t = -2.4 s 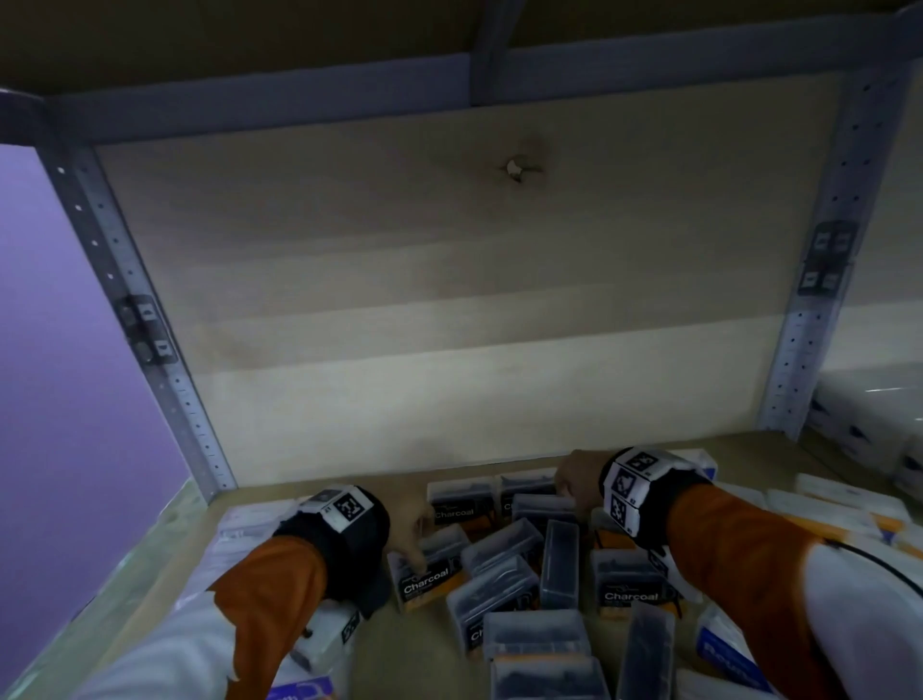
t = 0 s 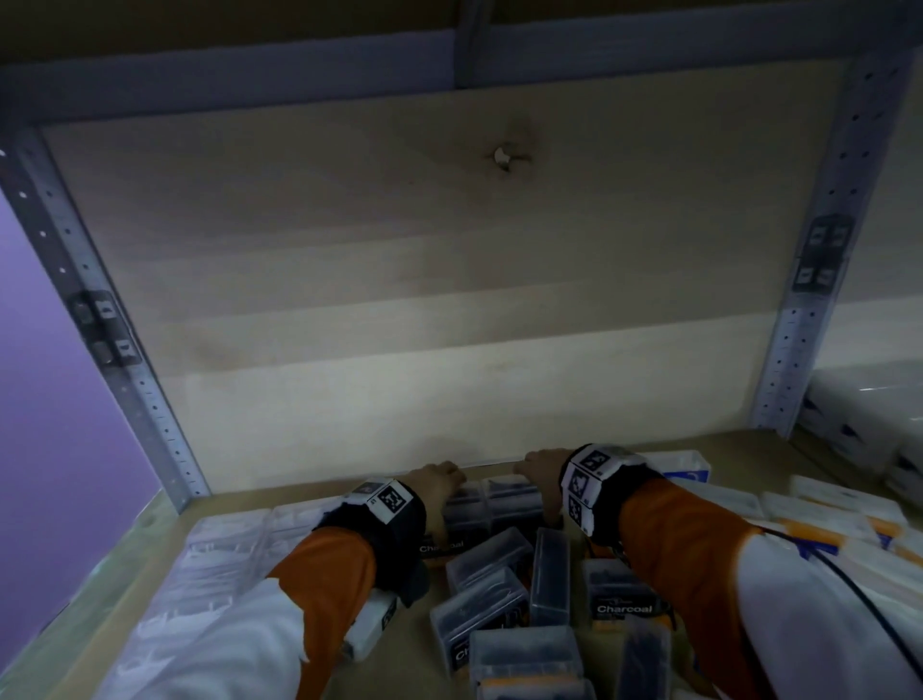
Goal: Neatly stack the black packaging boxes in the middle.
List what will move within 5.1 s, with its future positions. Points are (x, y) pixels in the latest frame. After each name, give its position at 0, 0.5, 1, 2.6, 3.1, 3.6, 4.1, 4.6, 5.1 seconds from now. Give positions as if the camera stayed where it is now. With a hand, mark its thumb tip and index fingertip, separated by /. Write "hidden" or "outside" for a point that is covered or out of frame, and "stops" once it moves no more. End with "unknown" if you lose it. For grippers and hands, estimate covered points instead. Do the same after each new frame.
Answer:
black Charcoal floss box: hidden (467, 514) (468, 514) (447, 529) stops
black Charcoal floss box: (489, 557) (489, 557) (489, 557) (454, 573) (457, 571) (459, 565) (457, 570) (457, 567) (460, 559)
black Charcoal floss box: (549, 574) (549, 574) (549, 574) (551, 594) (549, 593) (539, 558) (523, 551) (523, 563) (524, 560)

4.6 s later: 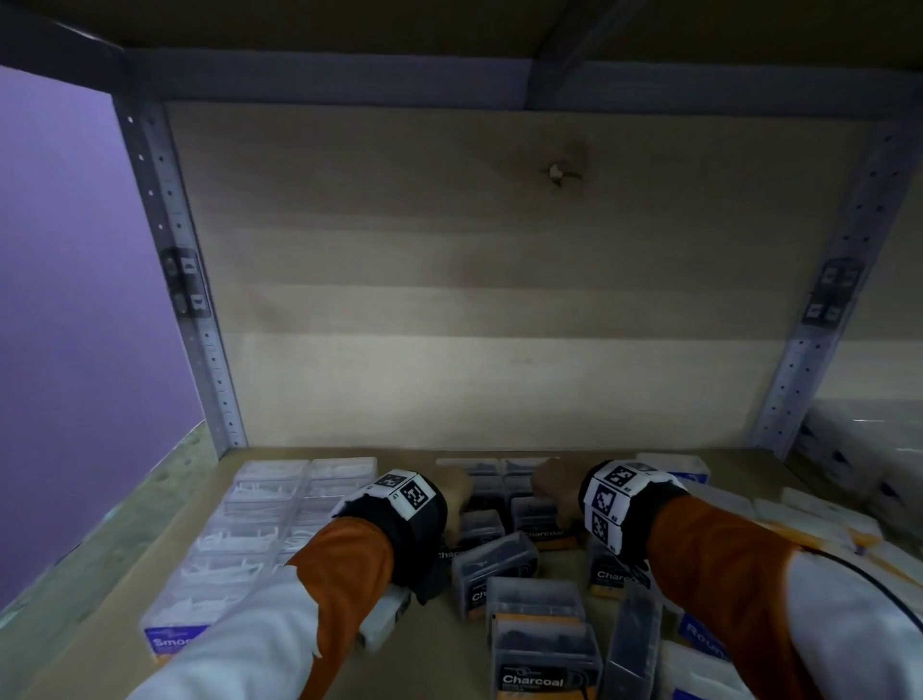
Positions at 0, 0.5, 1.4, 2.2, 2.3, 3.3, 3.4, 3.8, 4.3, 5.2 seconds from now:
black Charcoal floss box: (476, 528) (479, 521) (476, 522) (488, 510) stops
black Charcoal floss box: (493, 567) (493, 567) (493, 567) (496, 566) (494, 566) (476, 561) (479, 558) (483, 550) stops
black Charcoal floss box: (611, 572) (611, 572) (611, 572) (628, 567) (623, 567) (568, 555) (561, 550) stops
left hand: (447, 539)/(437, 522) (461, 521)/(457, 510) (464, 519)/(455, 505) (496, 565)/(482, 539) (491, 564)/(483, 538) (465, 555)/(458, 542) (468, 555)/(459, 535) (473, 549)/(473, 521) (473, 550)/(472, 526) (482, 540)/(481, 511)
right hand: (558, 512)/(547, 489) (555, 510)/(543, 487) (559, 498)/(562, 490) (607, 550)/(621, 543) (600, 551)/(602, 541) (582, 543)/(580, 531) (576, 540)/(574, 524) (568, 541)/(563, 512) (566, 544)/(556, 515) (566, 519)/(566, 503)

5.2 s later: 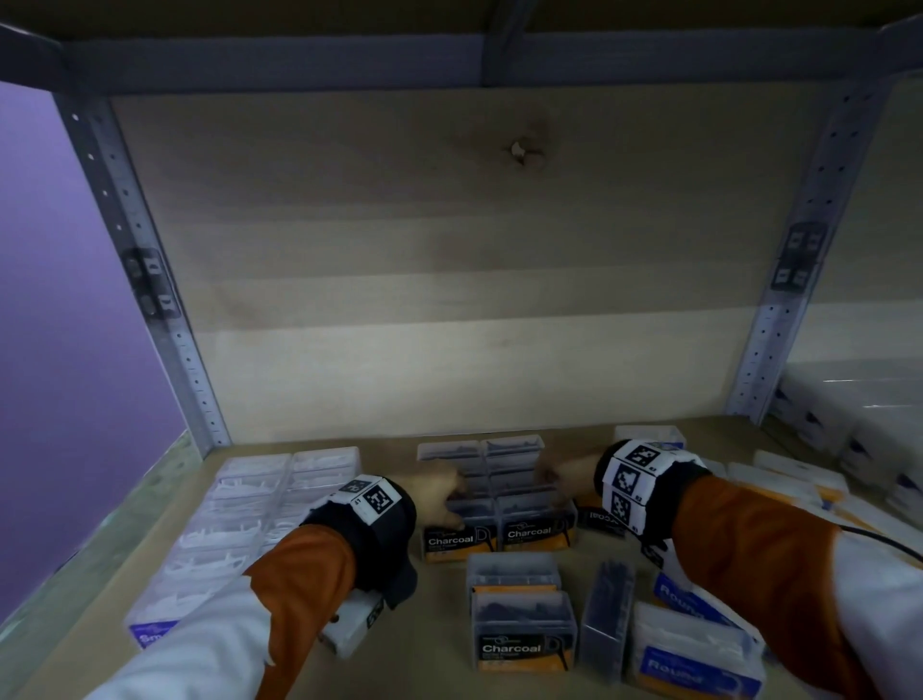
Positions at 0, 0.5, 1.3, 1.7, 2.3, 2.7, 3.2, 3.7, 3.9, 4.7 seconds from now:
black Charcoal floss box: (512, 572) (512, 572) (481, 574) (436, 584) (447, 588) (449, 565) (466, 563) (447, 579) (450, 581) (445, 593)
black Charcoal floss box: (598, 515) (606, 506) (622, 468) (611, 482) (555, 528) (548, 553) (548, 557) (544, 555) (539, 557) (535, 540)
left hand: (463, 520)/(463, 492) (493, 554)/(494, 533) (460, 575)/(463, 544) (418, 582)/(425, 544) (463, 572)/(454, 547) (448, 563)/(449, 521) (449, 575)/(438, 532) (413, 611)/(428, 530) (422, 611)/(432, 540) (434, 598)/(436, 557)
right hand: (545, 494)/(546, 479) (595, 486)/(585, 463) (624, 462)/(622, 441) (612, 481)/(597, 447) (564, 527)/(547, 493) (559, 554)/(540, 519) (554, 561)/(546, 532) (546, 568)/(517, 530) (537, 570)/(507, 535) (557, 545)/(529, 496)

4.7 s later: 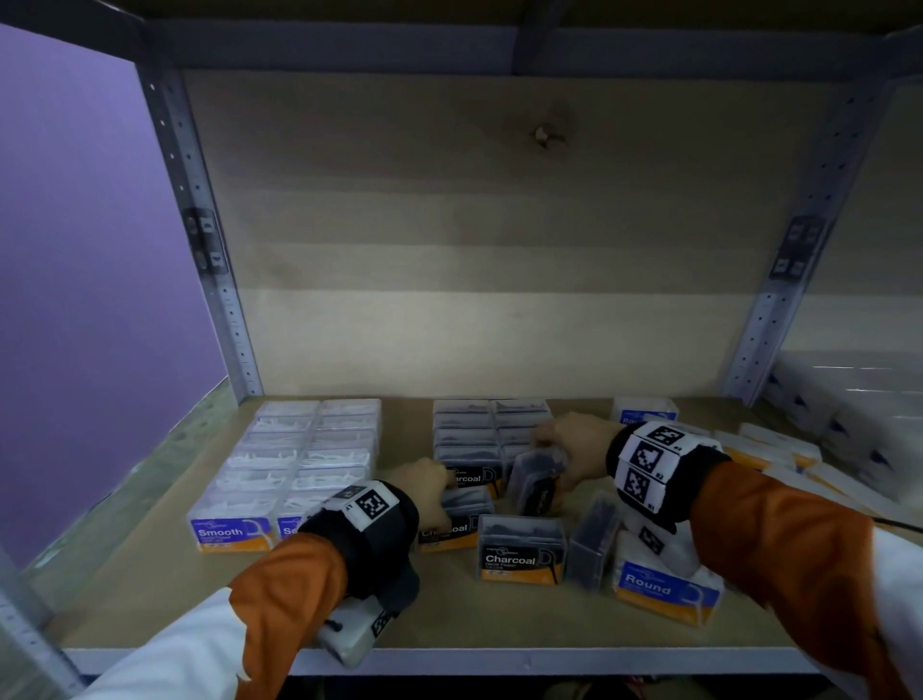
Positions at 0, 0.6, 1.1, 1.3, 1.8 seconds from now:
black Charcoal floss box: (454, 520) (455, 520) (455, 520) (455, 519) (472, 497)
black Charcoal floss box: (535, 481) (549, 481) (546, 491) stops
left hand: (444, 522)/(447, 492) (447, 524)/(449, 484) (447, 524)/(450, 485) (446, 524)/(450, 484) (457, 500)/(470, 463)
right hand: (554, 484)/(532, 445) (586, 487)/(563, 446) (576, 493)/(573, 463) (578, 495)/(582, 472) (573, 489)/(558, 461)

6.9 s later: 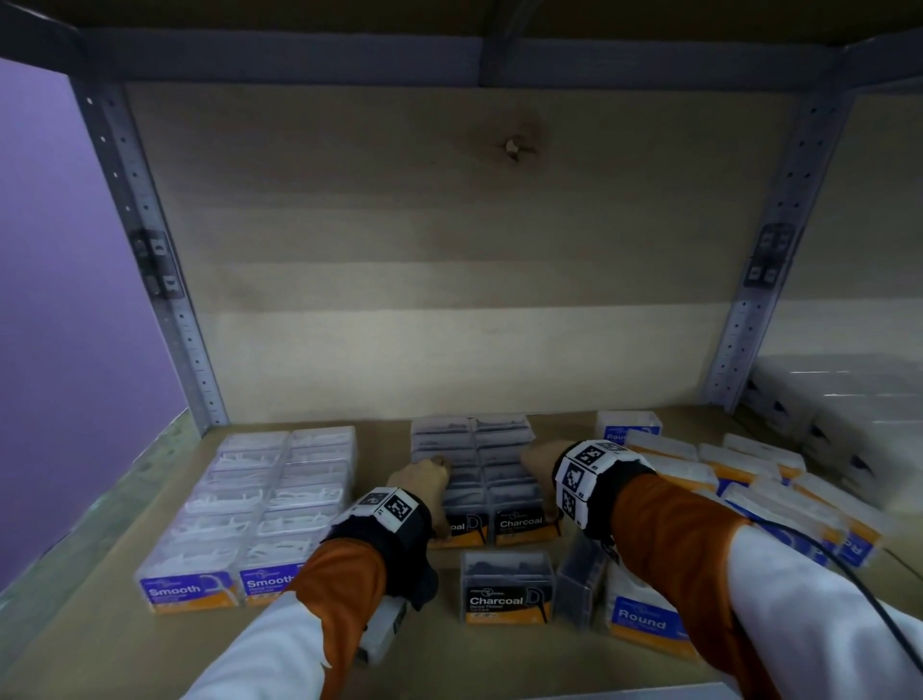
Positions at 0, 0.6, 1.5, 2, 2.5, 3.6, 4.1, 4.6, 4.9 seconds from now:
black Charcoal floss box: (506, 587) (506, 587) (480, 582) (421, 583) (424, 579) (426, 579) (442, 558) (459, 544) (457, 543)
black Charcoal floss box: (580, 580) (580, 580) (565, 579) (501, 555) (523, 576) (508, 588) (523, 556) (523, 542) (522, 544)
left hand: (443, 532)/(441, 473) (438, 514)/(452, 461) (465, 582)/(465, 544) (412, 582)/(420, 538) (414, 583)/(420, 539) (417, 578)/(422, 538) (430, 563)/(440, 519) (448, 550)/(457, 504) (448, 547)/(457, 500)
right hand: (540, 481)/(536, 468) (539, 502)/(524, 453) (578, 580)/(538, 542) (514, 563)/(502, 512) (551, 622)/(563, 581) (518, 574)/(522, 555) (550, 538)/(528, 491) (549, 520)/(528, 486) (551, 518)/(528, 488)

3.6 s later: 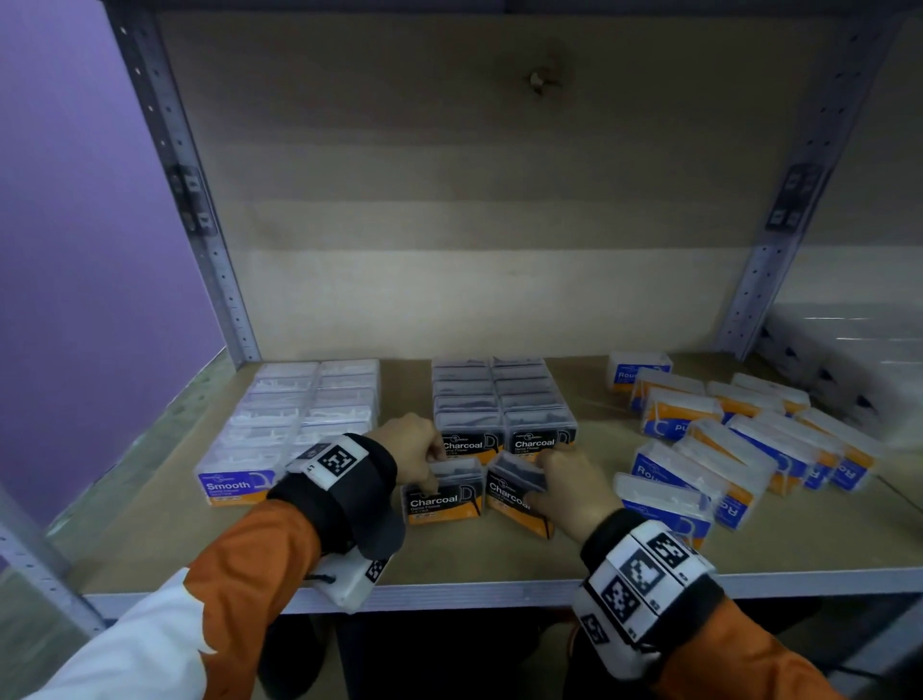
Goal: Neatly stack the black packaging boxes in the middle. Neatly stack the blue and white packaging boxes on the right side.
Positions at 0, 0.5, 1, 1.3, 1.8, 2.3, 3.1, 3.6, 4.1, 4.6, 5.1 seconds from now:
black Charcoal floss box: (444, 492) (459, 475) (474, 464) (473, 464) (475, 463) (482, 464) (481, 466) (461, 456) stops
black Charcoal floss box: (519, 494) (534, 467) (534, 456) (533, 457) (530, 455) (529, 455) (532, 455) (569, 450) stops
left hand: (437, 486)/(440, 455) (449, 474)/(457, 440) (465, 465)/(474, 428) (464, 463)/(473, 425) (466, 461)/(480, 417) (459, 454)/(475, 404) (485, 457)/(483, 418) (590, 477)/(597, 448) (648, 511)/(667, 479) (644, 503)/(666, 478) (647, 500)/(669, 475)
right hand: (528, 485)/(533, 471) (559, 456)/(540, 416) (559, 442)/(540, 414) (560, 440)/(540, 416) (554, 441)/(539, 401) (554, 443)/(549, 406) (556, 454)/(539, 408) (662, 450)/(660, 416) (715, 485)/(708, 452) stops

